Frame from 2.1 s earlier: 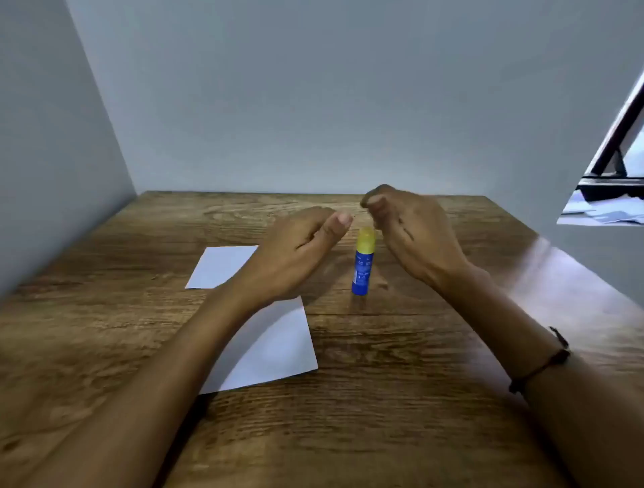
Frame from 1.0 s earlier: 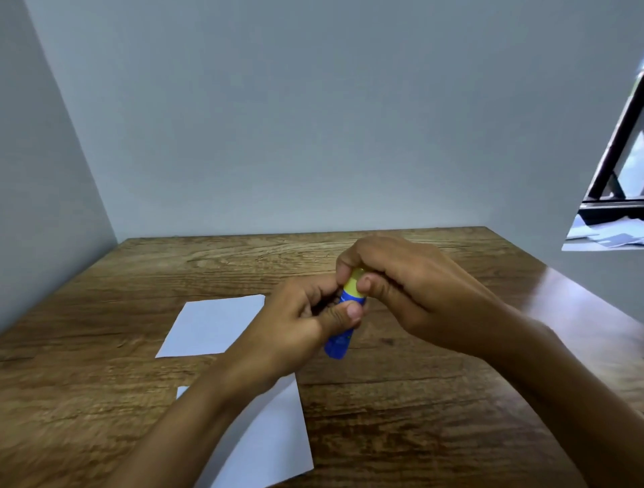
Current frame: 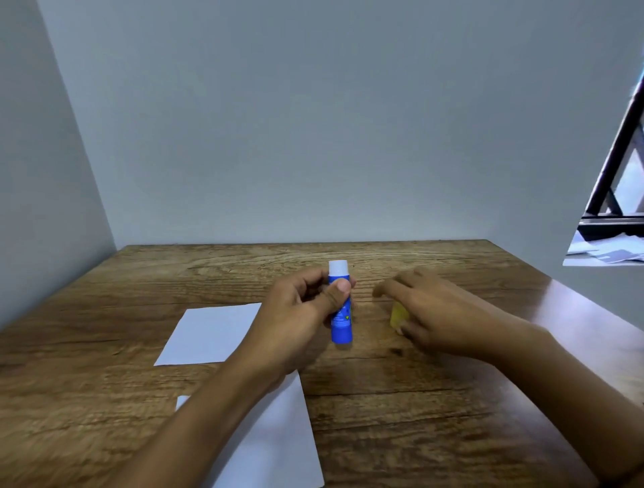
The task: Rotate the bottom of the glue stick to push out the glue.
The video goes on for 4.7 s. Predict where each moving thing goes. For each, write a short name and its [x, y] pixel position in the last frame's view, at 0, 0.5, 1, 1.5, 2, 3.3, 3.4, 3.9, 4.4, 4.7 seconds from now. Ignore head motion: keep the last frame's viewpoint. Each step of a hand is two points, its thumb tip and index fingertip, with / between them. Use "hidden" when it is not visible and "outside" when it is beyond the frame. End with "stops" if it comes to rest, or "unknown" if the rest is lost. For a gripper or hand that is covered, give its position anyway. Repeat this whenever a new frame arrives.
blue glue stick: [340, 302] [331, 289] [321, 291] stops
left hand: [349, 280]/[360, 279] [340, 264]/[335, 285] [329, 267]/[330, 282] [325, 262]/[326, 277] [324, 263]/[326, 278] [322, 263]/[325, 277] [323, 263]/[327, 276] [323, 264]/[330, 275] [324, 266]/[329, 279] [324, 265]/[327, 279]
right hand: [395, 315]/[372, 292] [313, 332]/[338, 309] [309, 326]/[306, 331] [316, 315]/[307, 324] [313, 318]/[306, 324] [318, 311]/[302, 325] [310, 316]/[302, 325] [307, 327]/[303, 326] stops

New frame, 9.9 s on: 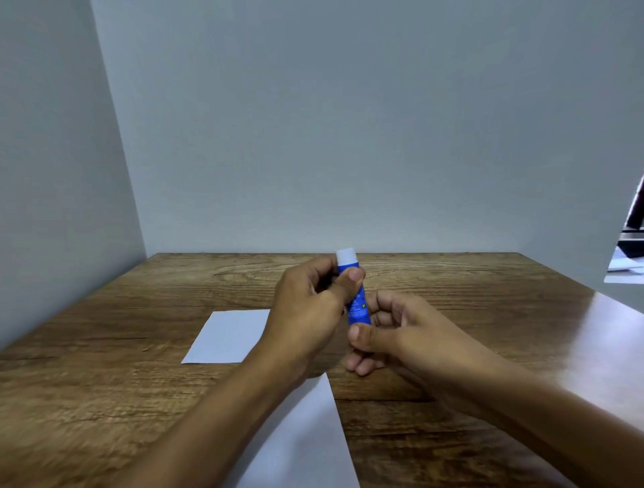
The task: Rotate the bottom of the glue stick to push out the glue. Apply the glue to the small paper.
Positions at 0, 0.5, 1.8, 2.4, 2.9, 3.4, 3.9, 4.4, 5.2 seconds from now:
blue glue stick: [354, 292] [353, 289] [356, 292] [354, 289] [356, 291] [355, 292] [355, 292] [352, 285] [383, 246]
left hand: [359, 267]/[363, 281] [359, 268]/[363, 280] [362, 272]/[366, 283] [360, 267]/[362, 280] [360, 271]/[362, 283] [361, 272]/[363, 284] [360, 270]/[362, 284] [356, 264]/[358, 279] [252, 326]/[276, 315]
right hand: [340, 330]/[339, 321] [345, 327]/[344, 326] [345, 329]/[350, 331] [340, 330]/[348, 326] [345, 331]/[349, 331] [350, 327]/[349, 331] [349, 328]/[347, 334] [342, 321]/[344, 323] [392, 262]/[394, 261]

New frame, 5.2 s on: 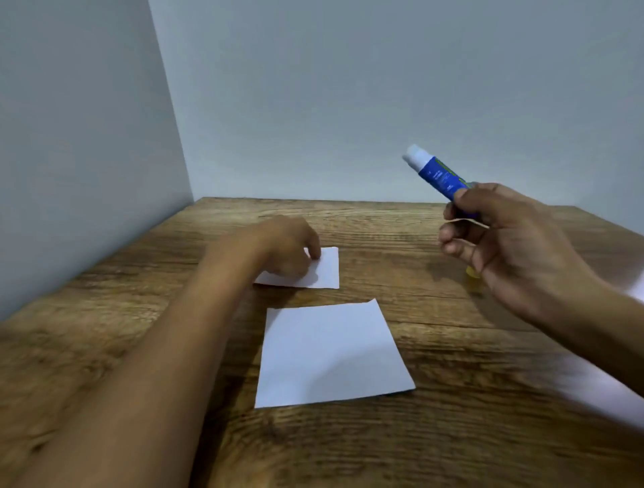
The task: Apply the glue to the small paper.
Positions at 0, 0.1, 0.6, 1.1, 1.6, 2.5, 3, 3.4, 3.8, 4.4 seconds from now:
blue glue stick: [443, 178] [438, 190] [387, 195] [363, 214] [363, 212] [374, 224] [399, 235] [406, 212] [399, 211] [388, 215]
small white paper: [301, 268] [306, 265] [340, 268] [342, 268] [340, 269] [341, 270] [340, 268] [348, 266] [356, 267] [361, 267]
left hand: [304, 259]/[323, 251] [314, 265]/[326, 251] [363, 271]/[359, 244] [363, 271]/[359, 243] [362, 270]/[358, 243] [359, 270]/[357, 244] [364, 263]/[343, 256] [339, 270]/[377, 253] [366, 253]/[370, 235] [375, 267]/[379, 245]
right hand: [450, 196]/[455, 194] [452, 194]/[459, 193] [383, 193]/[381, 178] [355, 210]/[359, 199] [356, 207]/[361, 195] [368, 222]/[371, 211] [391, 228]/[392, 215] [400, 209]/[405, 198] [391, 208]/[397, 195] [380, 211]/[388, 198]

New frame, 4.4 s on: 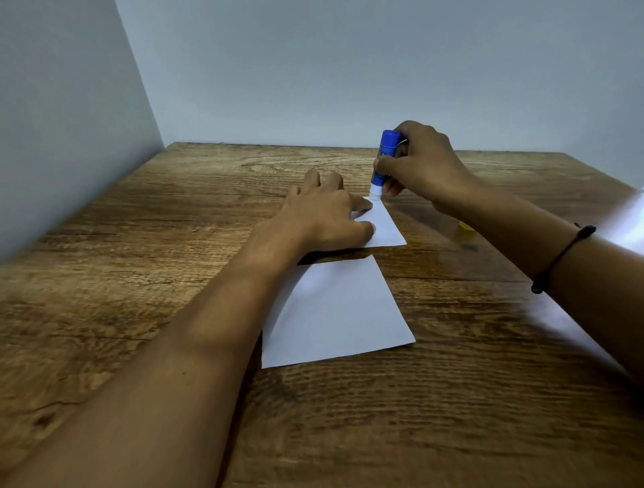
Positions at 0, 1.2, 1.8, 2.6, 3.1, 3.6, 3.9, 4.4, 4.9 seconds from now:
blue glue stick: [383, 164] [400, 191] [425, 175] [394, 161] [386, 169] [396, 185] [409, 195] [426, 173] [403, 156]
left hand: [371, 221]/[374, 196] [369, 222]/[372, 199] [333, 203]/[370, 184] [382, 227]/[376, 200] [383, 225]/[375, 199] [383, 227]/[373, 202] [384, 225]/[368, 207] [349, 207]/[328, 217] [379, 222]/[366, 212]
right hand: [375, 160]/[384, 145] [388, 185]/[396, 173] [413, 171]/[420, 158] [384, 158]/[393, 143] [376, 165]/[385, 148] [386, 178]/[393, 162] [397, 190]/[404, 176] [416, 168]/[422, 154] [394, 150]/[404, 135]

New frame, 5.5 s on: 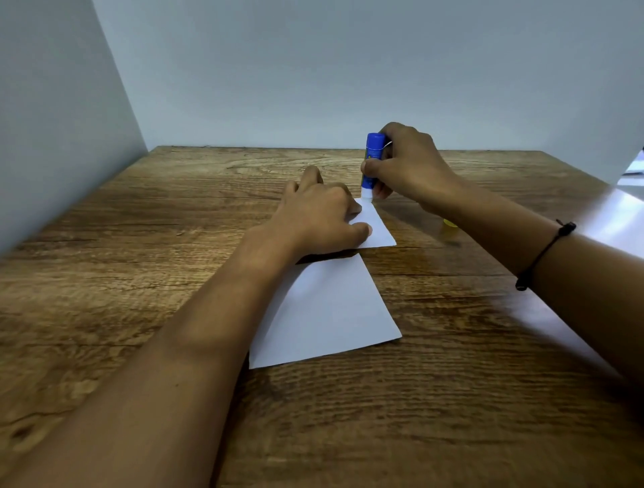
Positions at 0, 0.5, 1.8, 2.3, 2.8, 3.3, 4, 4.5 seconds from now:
blue glue stick: [371, 167] [386, 188] [415, 179] [384, 160] [377, 172] [403, 198] [479, 163] [472, 206]
left hand: [364, 221]/[346, 219] [365, 224]/[350, 223] [350, 223]/[356, 207] [365, 219]/[366, 196] [366, 223]/[365, 205] [365, 224]/[365, 204] [369, 214]/[367, 206] [371, 219]/[369, 211]
right hand: [361, 163]/[371, 147] [377, 183]/[381, 167] [403, 175]/[411, 161] [374, 156]/[384, 142] [365, 167]/[373, 152] [389, 192]/[395, 177] [483, 164]/[475, 148] [468, 210]/[461, 189]

